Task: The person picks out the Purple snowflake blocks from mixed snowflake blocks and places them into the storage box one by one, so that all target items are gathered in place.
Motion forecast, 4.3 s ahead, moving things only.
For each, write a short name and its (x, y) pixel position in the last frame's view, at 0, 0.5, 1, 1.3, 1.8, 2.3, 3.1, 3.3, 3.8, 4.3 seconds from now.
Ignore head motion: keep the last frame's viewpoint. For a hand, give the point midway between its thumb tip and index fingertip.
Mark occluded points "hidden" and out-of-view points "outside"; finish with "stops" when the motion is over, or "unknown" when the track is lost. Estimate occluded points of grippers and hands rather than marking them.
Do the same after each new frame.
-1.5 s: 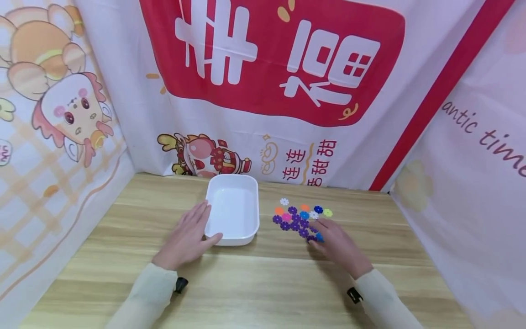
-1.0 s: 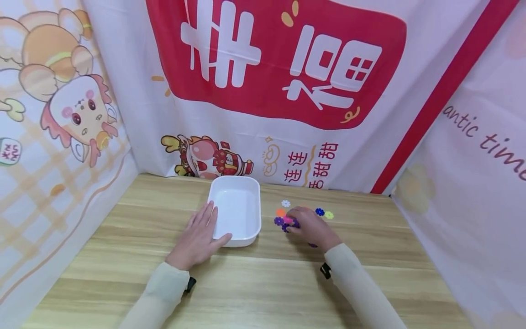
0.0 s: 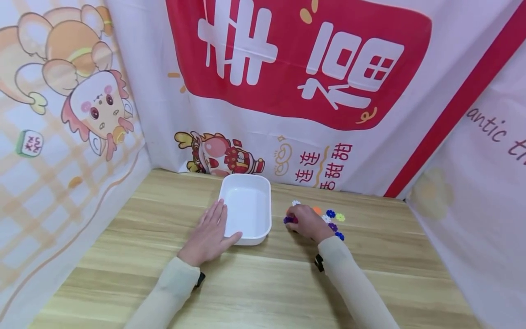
purple snowflake block: (288, 220) (286, 220) (285, 217) (280, 209) (255, 205) (234, 216) (229, 230) stops
right hand: (281, 221) (280, 219) (283, 216) (278, 209) (253, 204) (231, 214) (225, 222) (228, 218) (266, 209) (295, 227)

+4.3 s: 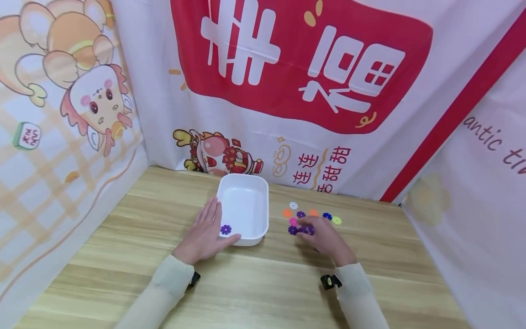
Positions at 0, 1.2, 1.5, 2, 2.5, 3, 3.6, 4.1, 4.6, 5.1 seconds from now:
purple snowflake block: (293, 230) (292, 226) (286, 212) (258, 204) (231, 210) (228, 216) stops
right hand: (292, 228) (287, 224) (284, 212) (256, 201) (229, 207) (227, 213) (227, 214) (239, 205) (279, 208) (310, 228)

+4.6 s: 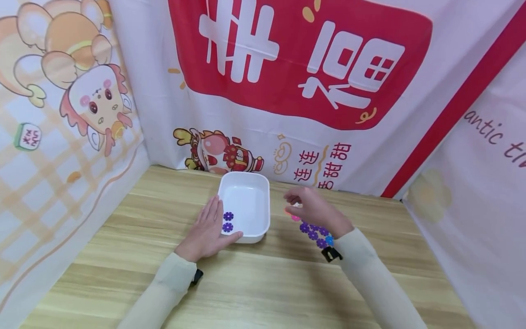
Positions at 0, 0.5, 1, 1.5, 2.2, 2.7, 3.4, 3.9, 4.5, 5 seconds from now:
purple snowflake block: (321, 243) (321, 243) (321, 243) (321, 243) (307, 229) (279, 216) (243, 194) (236, 193) (230, 202) (230, 205)
right hand: (280, 205) (311, 225) (314, 242) (315, 242) (306, 228) (277, 214) (243, 191) (233, 189) (228, 198) (231, 198)

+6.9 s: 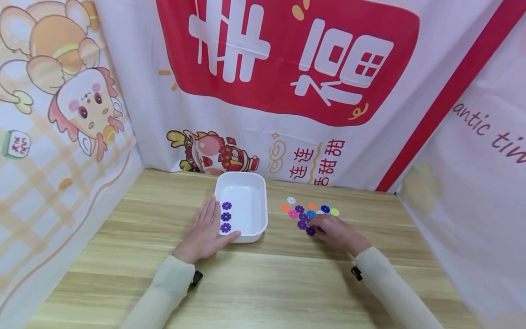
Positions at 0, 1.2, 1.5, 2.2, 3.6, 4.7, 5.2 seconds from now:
purple snowflake block: (311, 231) (310, 230) (307, 229) (307, 220) (237, 222) (238, 226) (239, 230)
right hand: (307, 232) (305, 232) (302, 231) (304, 225) (232, 222) (233, 228) (238, 223)

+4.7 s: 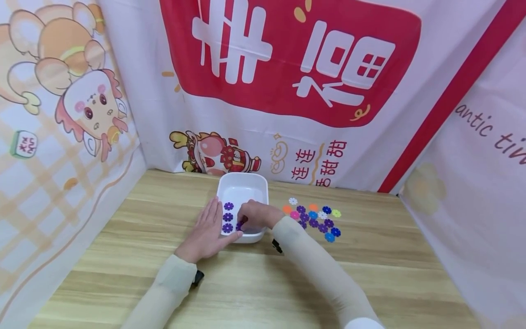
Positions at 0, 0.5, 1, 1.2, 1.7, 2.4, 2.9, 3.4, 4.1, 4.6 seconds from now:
purple snowflake block: (302, 225) (302, 225) (302, 225) (302, 225) (302, 225) (299, 225) (296, 226) (287, 214) (253, 205) (241, 212)
right hand: (235, 228) (240, 223) (281, 208) (296, 215) (297, 227) (295, 226) (292, 230) (282, 212) (249, 202) (237, 209)

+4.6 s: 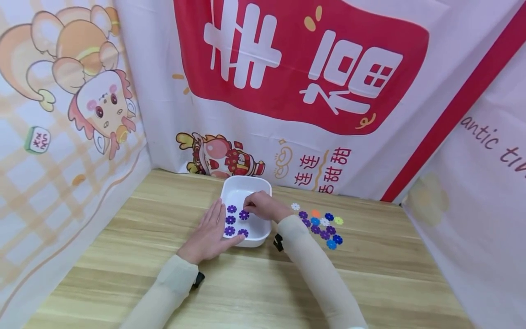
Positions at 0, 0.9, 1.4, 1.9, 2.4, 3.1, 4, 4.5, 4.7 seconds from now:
purple snowflake block: (303, 216) (303, 216) (303, 216) (303, 216) (303, 216) (302, 215) (299, 204) (275, 194) (262, 197)
right hand: (240, 211) (239, 216) (255, 205) (289, 203) (300, 212) (296, 214) (295, 202) (272, 192) (259, 195)

